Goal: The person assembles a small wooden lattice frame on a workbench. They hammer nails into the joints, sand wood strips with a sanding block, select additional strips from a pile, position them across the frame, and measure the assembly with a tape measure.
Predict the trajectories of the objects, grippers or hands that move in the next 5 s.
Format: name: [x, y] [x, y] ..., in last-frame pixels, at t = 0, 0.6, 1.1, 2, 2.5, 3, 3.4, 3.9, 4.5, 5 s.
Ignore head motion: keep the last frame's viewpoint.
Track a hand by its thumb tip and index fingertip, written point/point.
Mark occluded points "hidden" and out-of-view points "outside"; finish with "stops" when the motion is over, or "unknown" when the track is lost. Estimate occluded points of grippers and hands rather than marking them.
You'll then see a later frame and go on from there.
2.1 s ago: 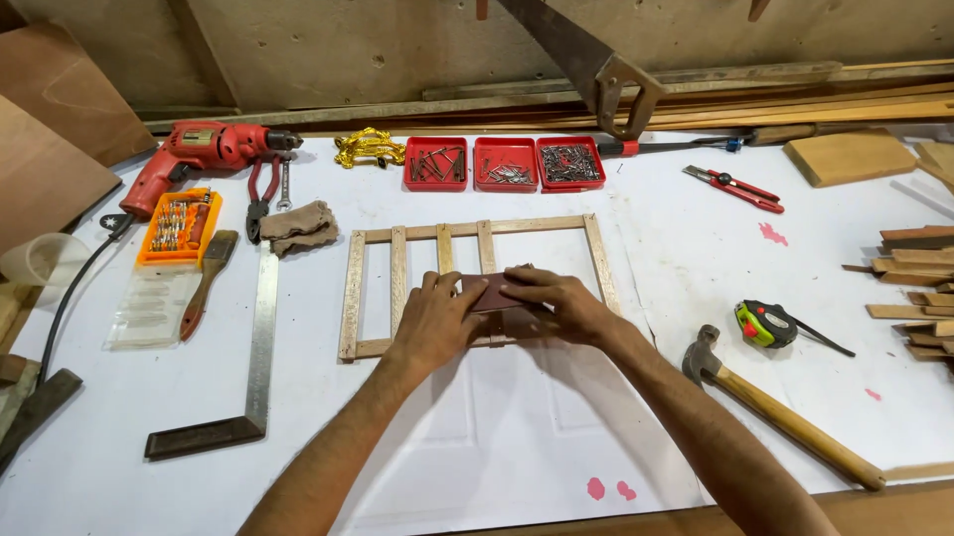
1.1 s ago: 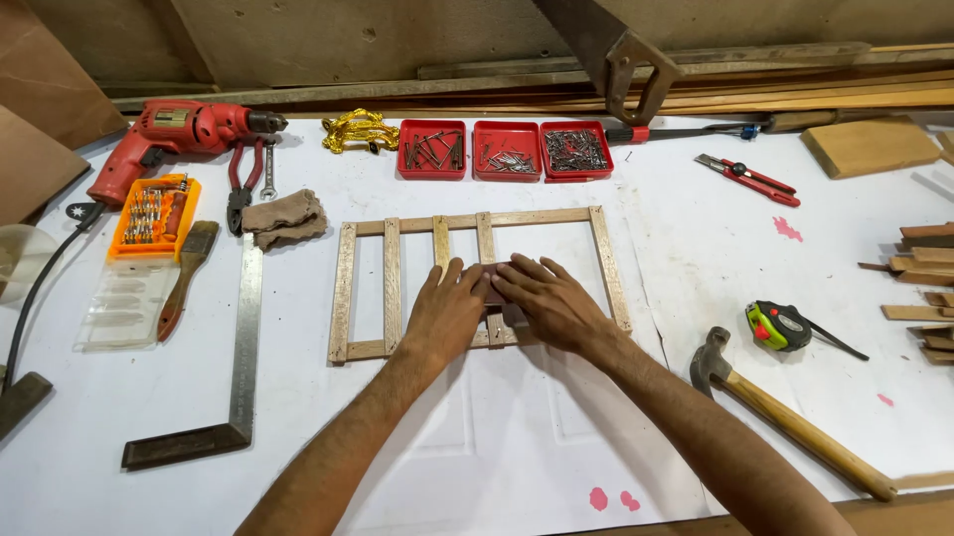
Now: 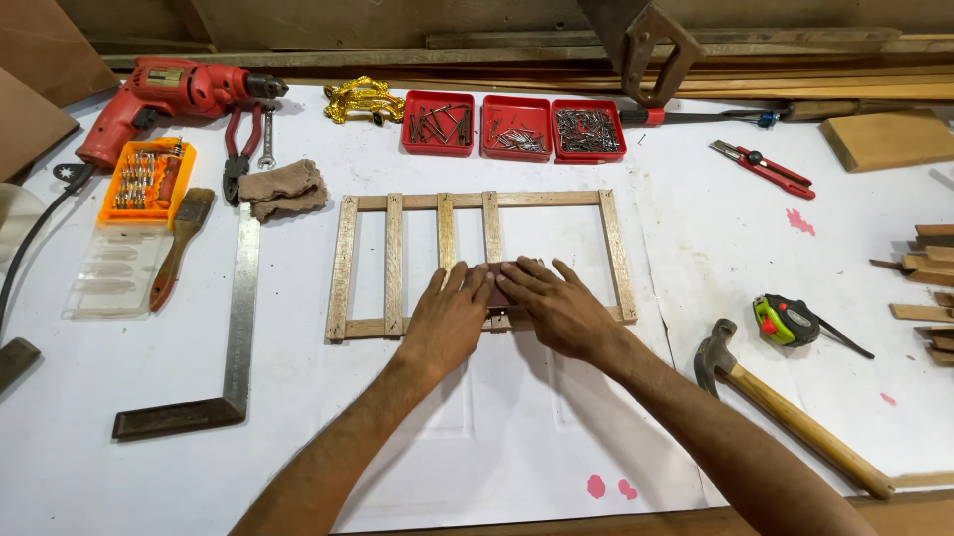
folded sandpaper: [496, 286] [497, 263] [491, 263] [500, 237] [506, 288] [626, 291] [822, 300] [880, 356] [870, 348] [896, 377]
green and black tape measure: [786, 320] [786, 320] [786, 320] [786, 320] [786, 320] [786, 320] [786, 320] [786, 320] [786, 320] [815, 295]
left hand: [463, 310]/[485, 272] [468, 290]/[479, 248] [479, 290]/[483, 254] [469, 260]/[486, 230] [482, 316]/[487, 282] [595, 291]/[608, 271] [813, 276]/[794, 249] [880, 326]/[891, 317] [823, 289]/[827, 280] [742, 268]/[738, 254]
right hand: [538, 305]/[498, 274] [532, 280]/[493, 247] [535, 291]/[493, 257] [535, 258]/[502, 230] [528, 304]/[501, 283] [656, 305]/[647, 280] [880, 317]/[867, 310] [946, 360]/[931, 360] [855, 345]/[889, 316] [780, 320]/[823, 277]

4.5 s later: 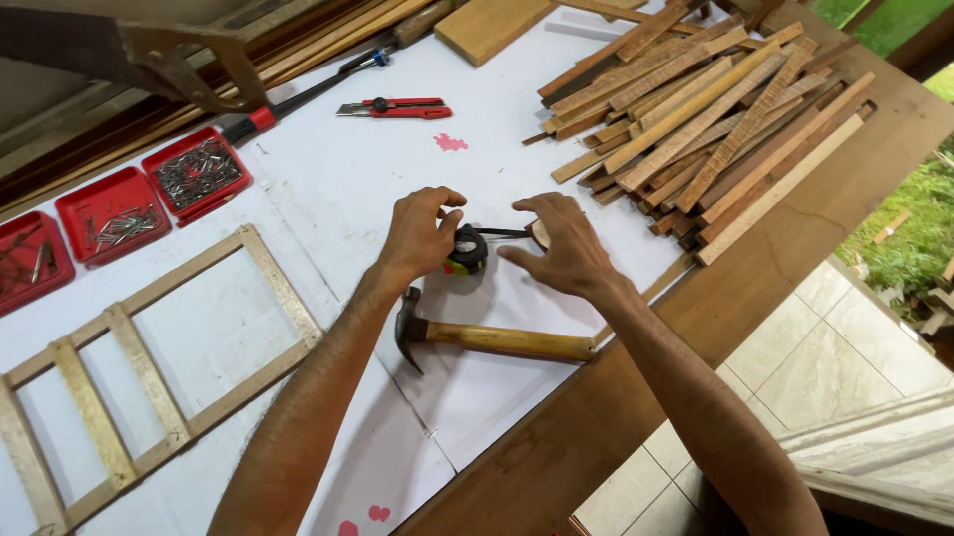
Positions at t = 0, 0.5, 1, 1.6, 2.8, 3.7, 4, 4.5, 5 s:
folded sandpaper: [540, 234] [573, 243] [573, 243] [573, 243] [573, 243] [573, 243] [573, 243] [573, 243] [568, 232]
green and black tape measure: [465, 250] [426, 237] [188, 368] [233, 363] [229, 363] [231, 348] [322, 307] [498, 273] [517, 287]
left hand: [459, 214]/[462, 203] [340, 258]/[340, 243] [151, 391]/[149, 376] [123, 439]/[123, 439] [124, 438]/[128, 437] [134, 389]/[135, 381] [286, 316]/[276, 300] [473, 268]/[469, 249] [532, 243]/[513, 232]
right hand: [505, 250]/[519, 206] [410, 279]/[424, 218] [156, 426]/[158, 340] [219, 397]/[223, 369] [216, 392]/[215, 373] [219, 403]/[230, 345] [306, 366]/[314, 296] [480, 302]/[503, 263] [553, 254]/[590, 217]

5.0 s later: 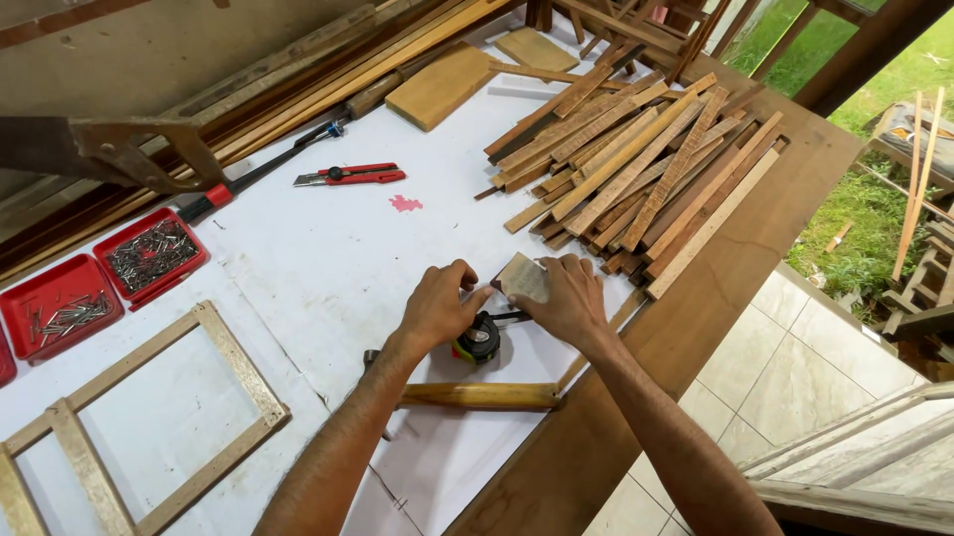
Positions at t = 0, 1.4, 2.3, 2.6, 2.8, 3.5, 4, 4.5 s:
folded sandpaper: [523, 278] [174, 413] [148, 490] [127, 460] [128, 450] [130, 471] [115, 453] [227, 398]
left hand: [489, 293]/[470, 284] [79, 457]/[126, 462] [146, 519]/[144, 490] [126, 493]/[122, 455] [123, 486]/[120, 451] [127, 506]/[122, 470] [67, 487]/[74, 469] [181, 399]/[181, 389]
right hand: [511, 301]/[542, 262] [216, 399]/[218, 378] [188, 505]/[167, 488] [182, 439]/[150, 448] [181, 429]/[148, 442] [187, 450]/[148, 455] [158, 431]/[134, 435] [240, 383]/[242, 344]

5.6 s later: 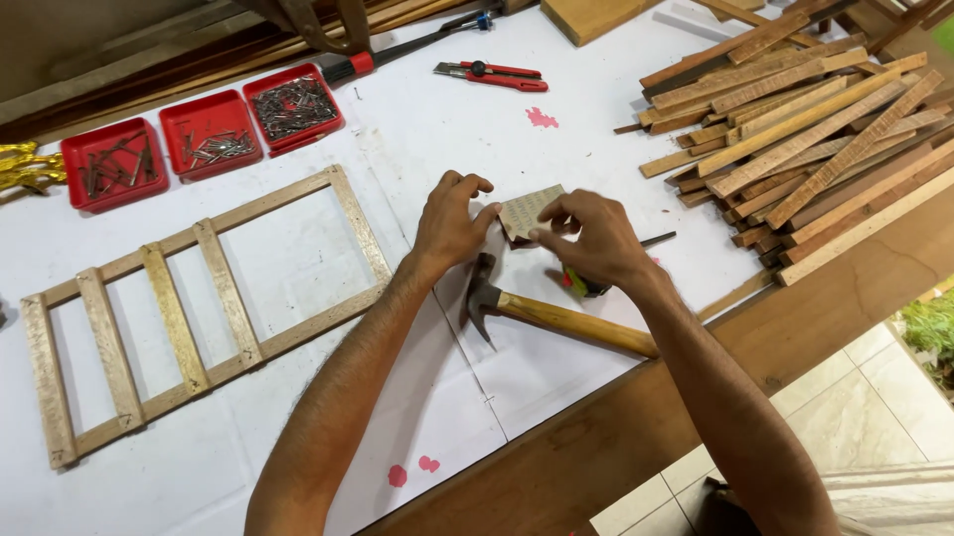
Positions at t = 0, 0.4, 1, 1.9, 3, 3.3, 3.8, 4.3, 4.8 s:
claw hammer with wooden handle: [566, 322] [526, 304] [327, 269] [230, 233] [7, 465] outside outside outside outside
left hand: [496, 208]/[488, 190] [426, 250]/[417, 227] [221, 303]/[203, 282] [231, 304]/[204, 259] outside outside outside outside [241, 387]/[223, 329]
right hand: [538, 234]/[548, 218] [504, 319]/[508, 295] [300, 266]/[318, 265] [208, 228]/[211, 207] outside outside outside outside [262, 351]/[255, 317]

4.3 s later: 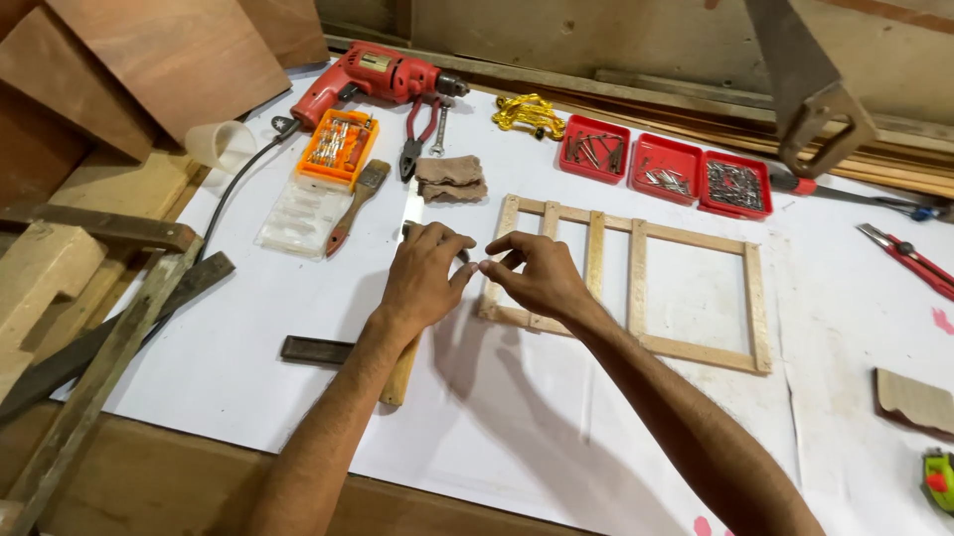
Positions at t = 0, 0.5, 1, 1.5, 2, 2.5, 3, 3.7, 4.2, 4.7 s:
left hand: [473, 268]/[471, 245] [636, 362]/[653, 311] [667, 371]/[674, 329] [918, 373]/[942, 340] outside outside outside outside outside outside/[939, 279]
right hand: [482, 267]/[492, 255] [654, 345]/[659, 316] [704, 367]/[704, 349] outside outside outside outside outside outside outside

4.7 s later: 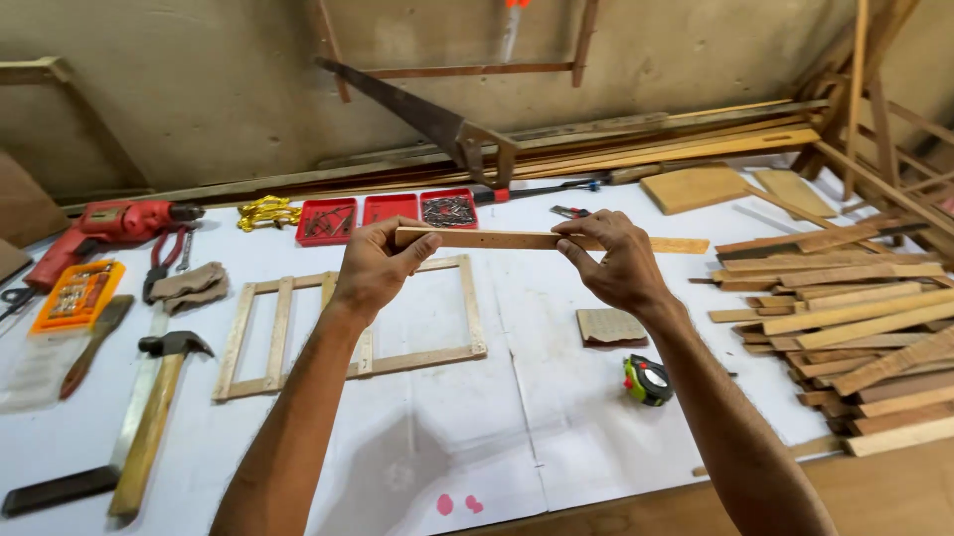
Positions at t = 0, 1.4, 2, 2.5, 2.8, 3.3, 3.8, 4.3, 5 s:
folded sandpaper: [611, 326] [611, 326] [611, 326] [611, 326] [611, 326] [611, 326] [592, 335] [594, 328] [389, 274]
long light wood strip: [552, 241] [484, 294] [490, 319] stops
left hand: [438, 240]/[437, 239] [483, 266]/[471, 249] [476, 310]/[477, 289] [474, 305]/[477, 288] [476, 302]/[478, 286] [485, 300]/[489, 281] [572, 358]/[563, 325] [581, 328]/[571, 311] [361, 275]/[366, 281]
right hand: [560, 246]/[559, 231] [484, 283]/[481, 279] [488, 310]/[494, 294] [488, 307]/[494, 294] [489, 306]/[496, 292] [504, 306]/[507, 294] [600, 352]/[602, 315] [602, 337]/[622, 292] [417, 276]/[423, 273]

